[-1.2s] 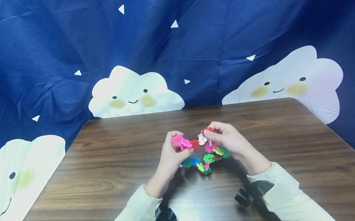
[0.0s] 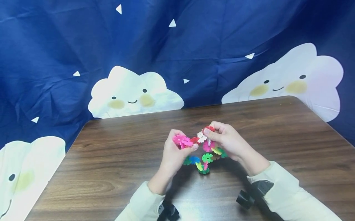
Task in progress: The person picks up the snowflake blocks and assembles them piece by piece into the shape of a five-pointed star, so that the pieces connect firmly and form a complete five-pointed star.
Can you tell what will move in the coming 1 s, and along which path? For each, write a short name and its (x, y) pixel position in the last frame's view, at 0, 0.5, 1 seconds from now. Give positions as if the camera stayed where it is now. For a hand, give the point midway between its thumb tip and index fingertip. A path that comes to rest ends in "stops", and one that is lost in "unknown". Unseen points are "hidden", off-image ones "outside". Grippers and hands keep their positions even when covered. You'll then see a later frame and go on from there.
left hand: (195, 141) (184, 143) (182, 147)
right hand: (209, 135) (224, 131) (221, 141)

